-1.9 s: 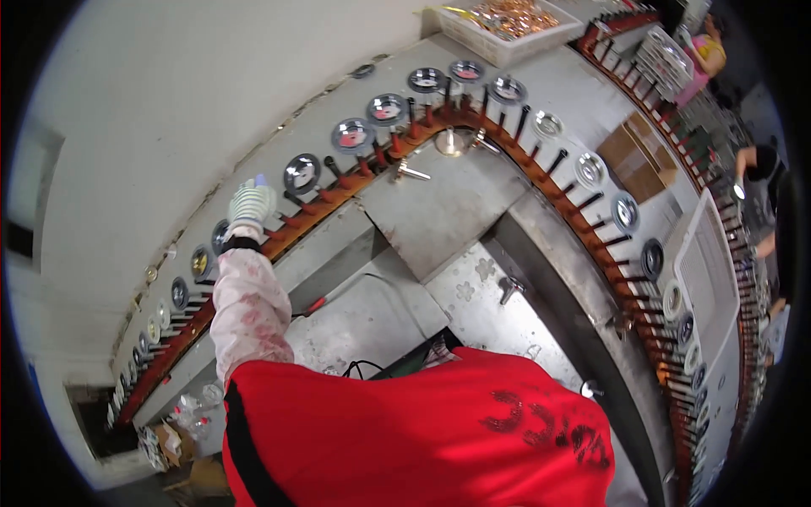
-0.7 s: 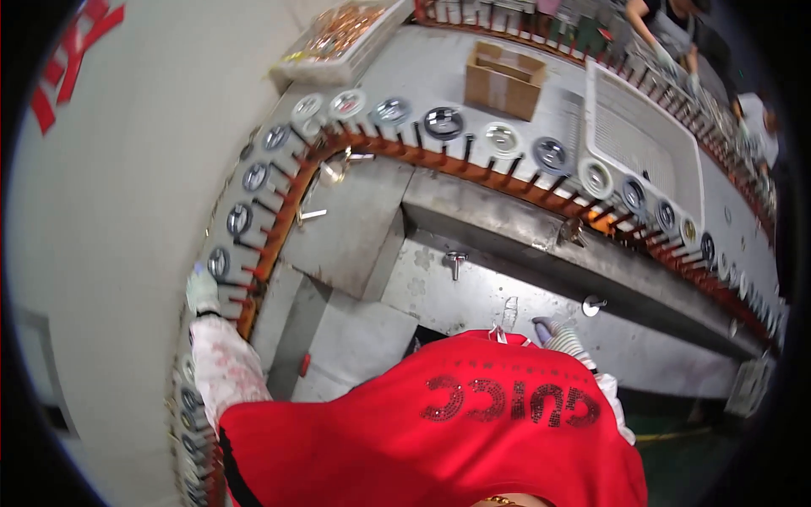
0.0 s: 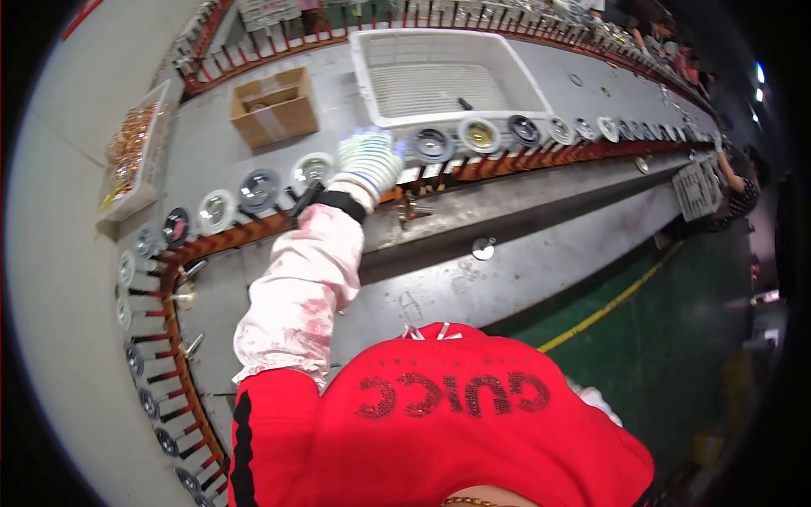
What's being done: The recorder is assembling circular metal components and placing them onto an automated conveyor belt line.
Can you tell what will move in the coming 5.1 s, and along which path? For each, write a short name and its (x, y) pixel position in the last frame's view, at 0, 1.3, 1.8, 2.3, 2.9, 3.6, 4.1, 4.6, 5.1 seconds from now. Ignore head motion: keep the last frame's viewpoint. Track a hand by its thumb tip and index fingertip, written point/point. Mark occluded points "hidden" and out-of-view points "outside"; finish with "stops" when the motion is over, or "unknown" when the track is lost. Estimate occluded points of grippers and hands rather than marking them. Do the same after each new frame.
pale grey plastic ring: hidden hidden hidden hidden hidden hidden (615, 229) (560, 275) (225, 211)
shiny round metal dish: hidden (509, 125) (509, 125) (509, 125) (428, 125) (555, 241) (479, 225) (361, 203) (236, 184)
left hand: (402, 143)/(390, 136) (287, 145)/(278, 136) (466, 199)/(469, 190) (420, 177)/(404, 161) (339, 140)/(329, 141) (504, 282)/(491, 271) (604, 227)/(601, 203) (520, 304)/(522, 291) (248, 208)/(238, 206)
right hand: (573, 360)/(574, 358) (529, 227)/(525, 217) (555, 307)/(552, 296) (590, 281)/(586, 273) (650, 201)/(653, 196) (655, 176)/(661, 173) (619, 221)/(606, 225) (565, 237)/(562, 240) (531, 293)/(544, 269)

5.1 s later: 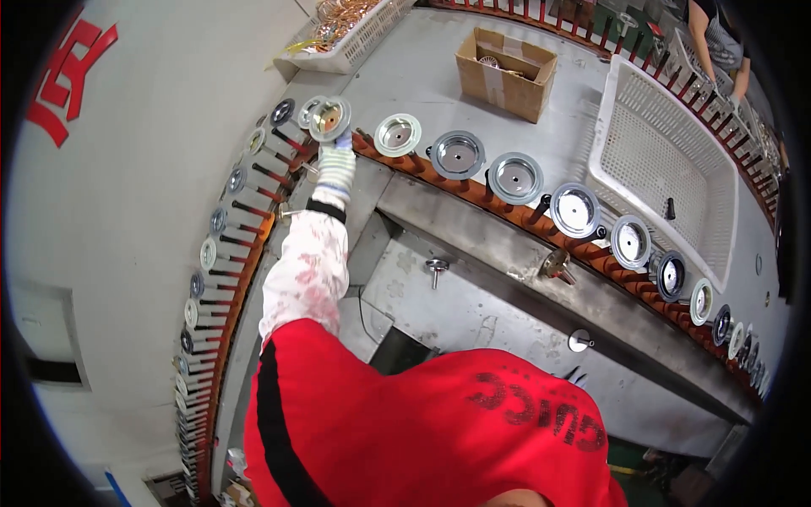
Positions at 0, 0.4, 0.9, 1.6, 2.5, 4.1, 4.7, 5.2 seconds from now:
small chrome stemmed fitting: (436, 269) (436, 269) (436, 269) (442, 249) (532, 357) hidden hidden hidden
silver disc fitting with stem: (580, 340) (580, 340) (580, 340) (580, 340) (551, 400) hidden hidden hidden
copper-toned stemmed fitting: (555, 266) (555, 266) (555, 266) (555, 266) (553, 342) hidden hidden hidden
shiny flanged metal fitting: (722, 373) (722, 373) (722, 373) (722, 373) (552, 378) hidden hidden hidden
shiny round metal dish: (329, 118) (350, 97) hidden hidden hidden hidden hidden hidden
left hand: (355, 129)/(347, 118) (358, 115)/(353, 107) (444, 286)/(452, 272) (443, 266)/(445, 244) (532, 353)/(543, 343) (742, 370)/(752, 353) (744, 359)/(742, 345) (744, 356)/(738, 344)
right hand: (550, 380)/(579, 370) (508, 375)/(521, 366) (521, 373)/(529, 361) (492, 380)/(487, 354) (555, 388)/(562, 378) unknown

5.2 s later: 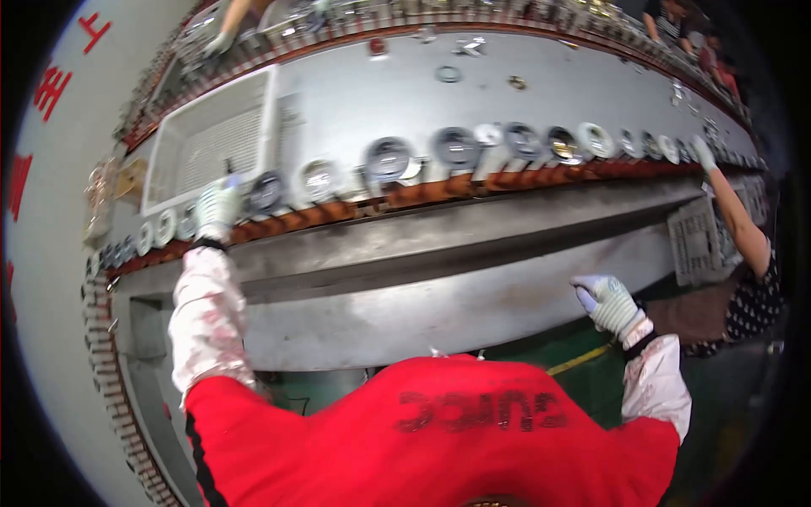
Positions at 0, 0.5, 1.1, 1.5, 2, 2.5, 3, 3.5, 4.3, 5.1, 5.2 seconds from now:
left hand: (238, 181)/(236, 185) (208, 190)/(209, 189) (629, 159)/(632, 120) (599, 135)/(594, 125) (591, 138)/(589, 118) (628, 148)/(617, 136) (606, 140)/(593, 127) (537, 339)/(524, 310) outside/(366, 503) (584, 345)/(576, 328) (639, 305)/(635, 284)
right hand: (582, 293)/(577, 283) (657, 413)/(657, 416) (654, 139)/(653, 119) (632, 134)/(626, 126) (653, 98)/(646, 77) (637, 123)/(635, 123) (618, 103)/(619, 109) (591, 99)/(586, 100) (401, 394)/(389, 374) (714, 258)/(723, 267) (715, 260)/(723, 268)

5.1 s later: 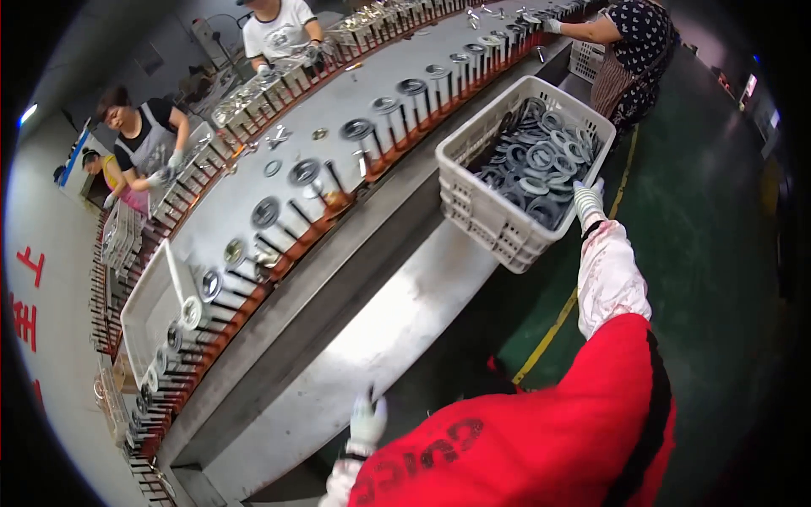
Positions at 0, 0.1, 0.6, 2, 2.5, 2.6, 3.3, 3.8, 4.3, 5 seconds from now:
white plastic crate of grey rings: (526, 167) (532, 170) (536, 164) (330, 421) (235, 450) (238, 445) (233, 481) stops
left hand: (377, 408)/(366, 394) (415, 350)/(402, 331) (512, 193)/(484, 192) (314, 475)/(302, 462) (210, 466)/(205, 460) (208, 462)/(194, 452) (255, 412)/(255, 408) outside unknown
right hand: (577, 180)/(602, 175) (584, 178)/(608, 173) (600, 165)/(591, 168) (455, 372)/(452, 372) (286, 468)/(296, 467) (294, 464)/(301, 465) (279, 427)/(278, 421) (243, 430)/(247, 416) outside outside

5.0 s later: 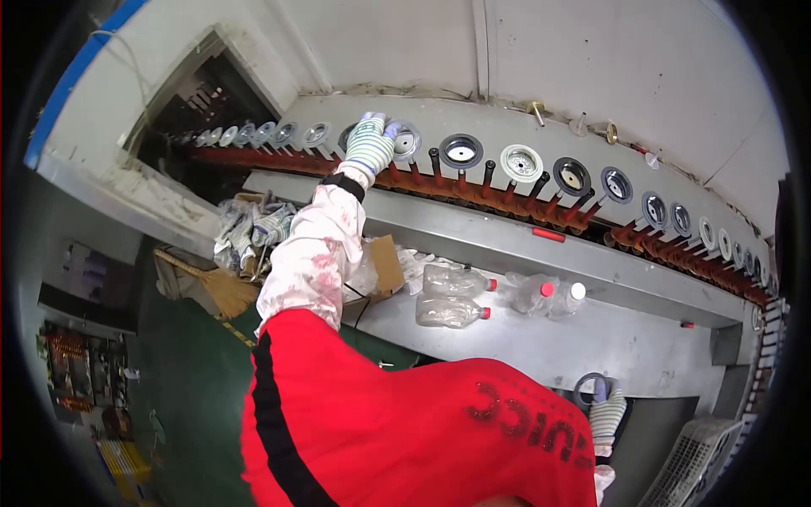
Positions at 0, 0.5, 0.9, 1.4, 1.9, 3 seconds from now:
grey plastic ring: (400, 139) (369, 134) hidden hidden hidden hidden
dark grey plastic ring: (592, 390) (548, 387) (532, 381) (542, 392) (584, 445) (682, 480)
left hand: (399, 126)/(388, 120) (374, 129)/(383, 123) (348, 126)/(346, 122) (337, 113)/(336, 101) (654, 212)/(662, 188) (750, 258)/(749, 240)
right hand: (598, 380)/(600, 384) (555, 377)/(561, 382) (538, 370)/(546, 375) (551, 387)/(554, 391) (601, 442)/(594, 445) (680, 485)/(678, 486)

